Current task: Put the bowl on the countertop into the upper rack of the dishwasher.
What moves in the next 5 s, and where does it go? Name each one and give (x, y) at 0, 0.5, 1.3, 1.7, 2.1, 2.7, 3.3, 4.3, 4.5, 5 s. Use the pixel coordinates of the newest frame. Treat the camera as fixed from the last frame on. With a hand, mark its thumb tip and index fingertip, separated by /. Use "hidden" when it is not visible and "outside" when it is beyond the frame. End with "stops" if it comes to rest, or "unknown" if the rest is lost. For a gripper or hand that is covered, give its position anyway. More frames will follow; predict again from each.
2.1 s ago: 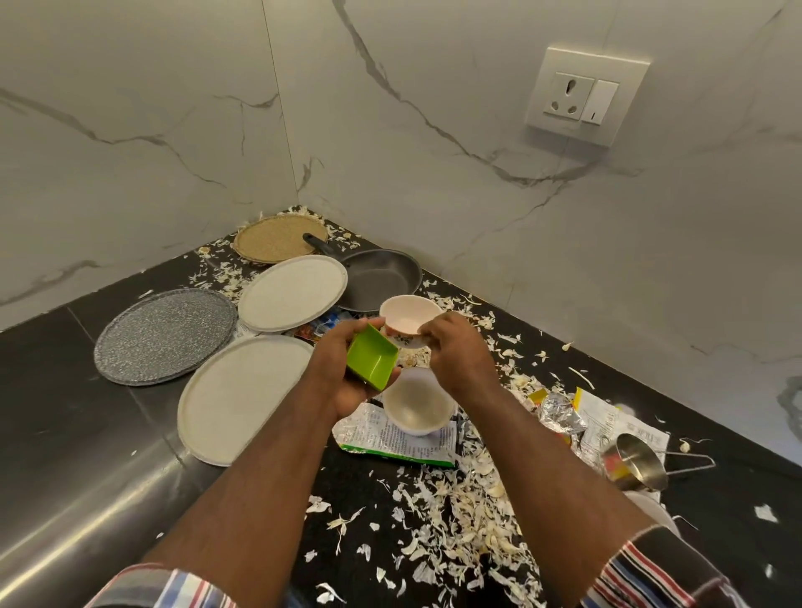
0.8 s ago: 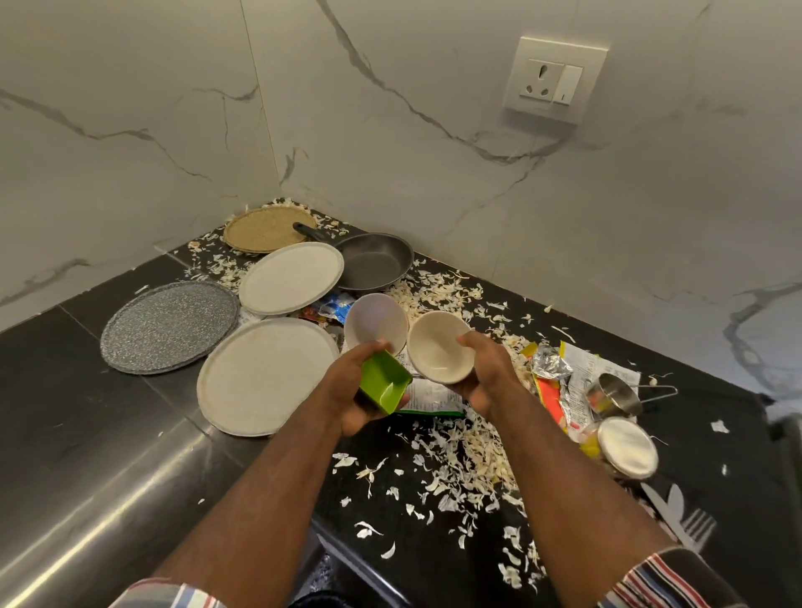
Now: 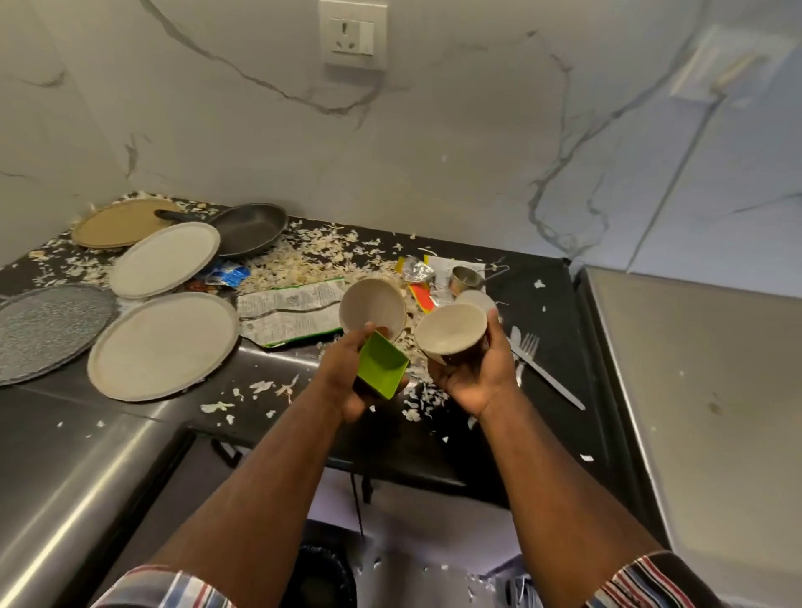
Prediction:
green square bowl: (381, 365) (452, 477) outside outside outside outside outside outside outside outside
white floral bowl: (373, 310) (451, 410) outside outside outside outside outside outside outside outside
dark patterned bowl with cream interior: (452, 332) (542, 451) outside outside outside outside outside outside stops
left hand: (375, 325)/(395, 339) (459, 443)/(469, 449) outside outside outside outside outside outside outside outside
right hand: (486, 311)/(448, 323) (581, 434)/(529, 425) outside outside outside outside outside outside outside outside

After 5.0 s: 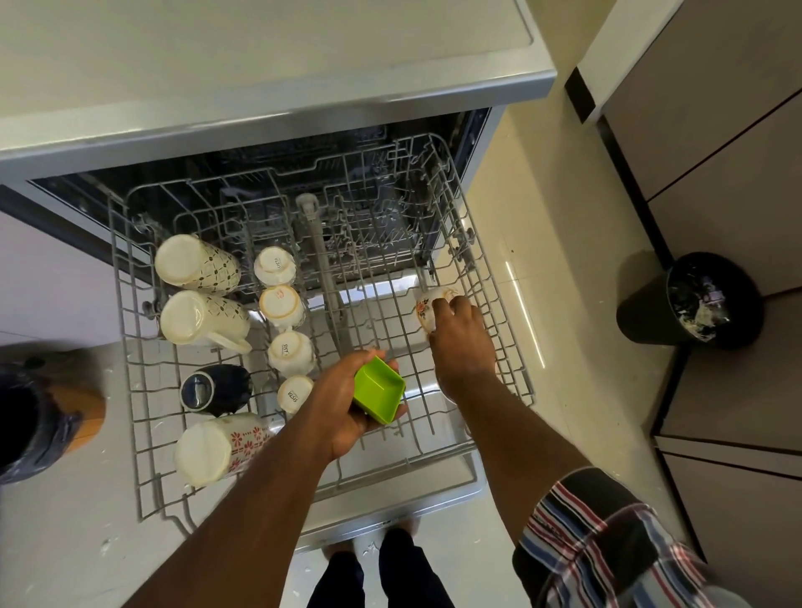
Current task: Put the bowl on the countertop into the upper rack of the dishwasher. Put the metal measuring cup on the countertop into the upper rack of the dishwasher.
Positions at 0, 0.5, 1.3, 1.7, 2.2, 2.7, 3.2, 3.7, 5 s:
green square bowl: (378, 390) (376, 381) (407, 301) (417, 248) (425, 250) (429, 255) (429, 255) (429, 255) hidden
left hand: (376, 356)/(387, 360) (368, 348)/(384, 353) (350, 323)/(360, 324) (348, 313)/(356, 311) (341, 317)/(348, 313) (344, 321)/(328, 298) (273, 367)/(223, 320) outside outside
right hand: (432, 338)/(440, 303) (438, 322)/(441, 287) (419, 305)/(425, 291) (427, 261)/(424, 245) (429, 270)/(421, 269) (401, 291)/(402, 260) (290, 363)/(289, 294) outside outside

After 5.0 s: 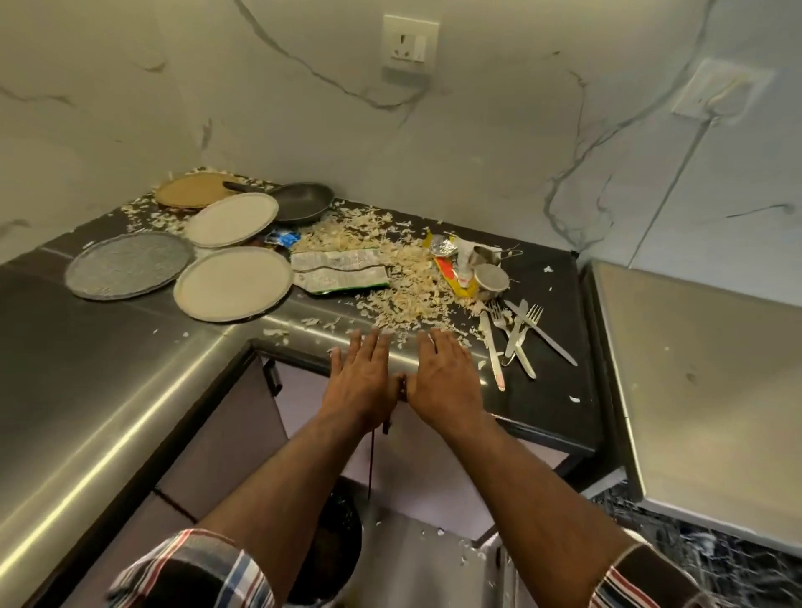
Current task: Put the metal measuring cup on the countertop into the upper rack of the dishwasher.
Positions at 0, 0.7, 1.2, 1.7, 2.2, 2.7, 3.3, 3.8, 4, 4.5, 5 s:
large metal measuring cup: (490, 281) (490, 281) (476, 253) (442, 255) (440, 269) (442, 277) (413, 232) (399, 250) (410, 261) (443, 289) (499, 383)
small metal measuring cup: (484, 256) (484, 256) (484, 256) (477, 264) (471, 263) (435, 236) (442, 242) (452, 261) (457, 271) (492, 285) (538, 368)
left hand: (403, 367)/(383, 326) (452, 295)/(445, 270) (454, 248)/(451, 250) (437, 241)/(448, 254) (431, 246)/(433, 253) (447, 251)/(446, 261) (435, 254)/(436, 255) (419, 275)/(425, 277) (427, 291)/(430, 290) (457, 321)/(463, 324) (519, 431)/(521, 429)
right hand: (405, 373)/(422, 328) (481, 294)/(504, 275) (460, 252)/(480, 246) (482, 233)/(476, 238) (492, 259)/(492, 257) (463, 228)/(462, 235) (453, 246)/(448, 250) (455, 268)/(451, 272) (471, 267)/(458, 280) (488, 304)/(480, 304) (542, 418)/(552, 409)

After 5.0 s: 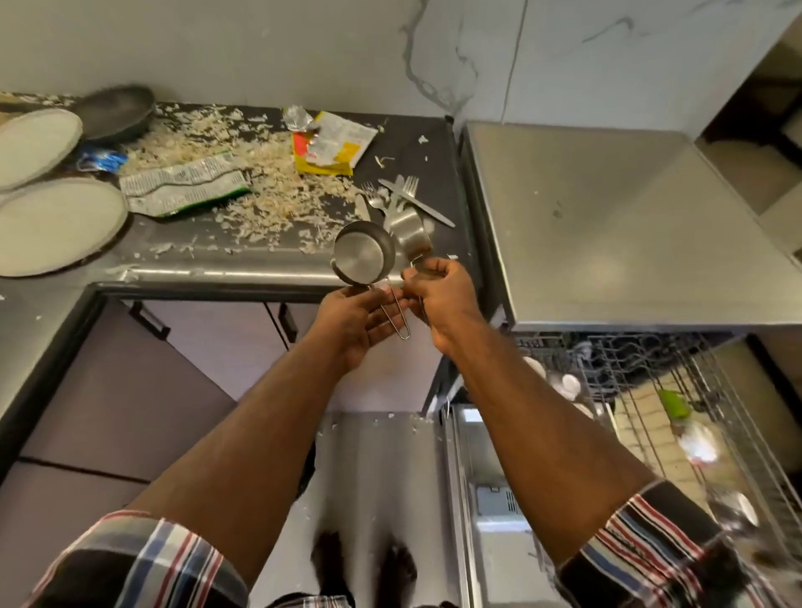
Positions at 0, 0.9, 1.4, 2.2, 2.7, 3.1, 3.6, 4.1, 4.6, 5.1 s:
large metal measuring cup: (363, 253) (564, 467) (674, 457) (636, 447) (631, 451) (634, 454) (636, 455) (690, 450) (701, 471) (638, 425)
small metal measuring cup: (410, 234) (644, 471) (776, 454) (703, 479) (666, 528) (652, 518) (654, 517) (663, 518) stops
left hand: (387, 293)/(393, 292) (571, 511)/(563, 497) (676, 495)/(663, 485) (640, 481)/(630, 476) (634, 484)/(626, 480) (636, 487)/(626, 481) (635, 488)/(626, 483) (659, 480)/(637, 448) (649, 454)/(651, 438) (620, 448)/(600, 414)
right hand: (407, 275)/(419, 265) (614, 479)/(637, 466) (766, 469)/(766, 444) (688, 497)/(693, 462) (674, 557)/(653, 507) (662, 542)/(638, 498) (666, 536)/(642, 494) (690, 418)/(668, 439) (701, 477)/(668, 448) (621, 445)/(625, 401)

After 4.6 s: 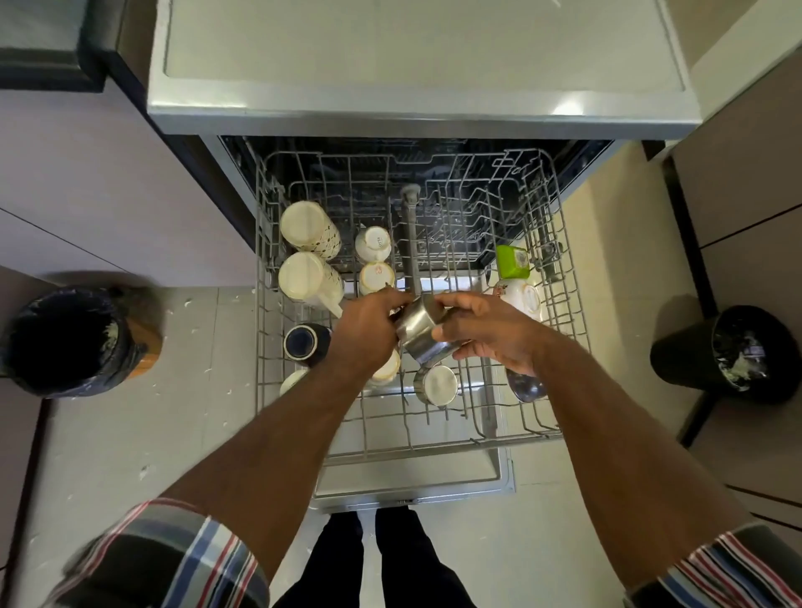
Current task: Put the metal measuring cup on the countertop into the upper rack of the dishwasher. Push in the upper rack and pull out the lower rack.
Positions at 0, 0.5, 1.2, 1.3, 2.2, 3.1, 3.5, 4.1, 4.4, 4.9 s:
large metal measuring cup: (426, 330) (419, 281) (423, 282) (426, 282) (418, 279) (426, 293) stops
gray wire upper dishwasher rack: (417, 298) (417, 298) (417, 298) (417, 298) (417, 298) (417, 298) (417, 298) (420, 300) (418, 277) (415, 213)
left hand: (403, 314)/(415, 294) (390, 309)/(378, 270) (386, 321)/(379, 281) (392, 330)/(386, 290) (386, 334)/(380, 293) (403, 413)/(399, 369) (397, 472)/(404, 471) (363, 461)/(367, 455) (360, 428)/(362, 425) (355, 356)/(359, 346)
right hand: (436, 338)/(428, 305) (409, 307)/(432, 256) (432, 292)/(435, 266) (427, 305)/(433, 284) (415, 307)/(423, 256) (421, 405)/(430, 366) (457, 450)/(454, 455) (455, 453)/(452, 451) (451, 420)/(449, 421) (442, 337)/(442, 337)

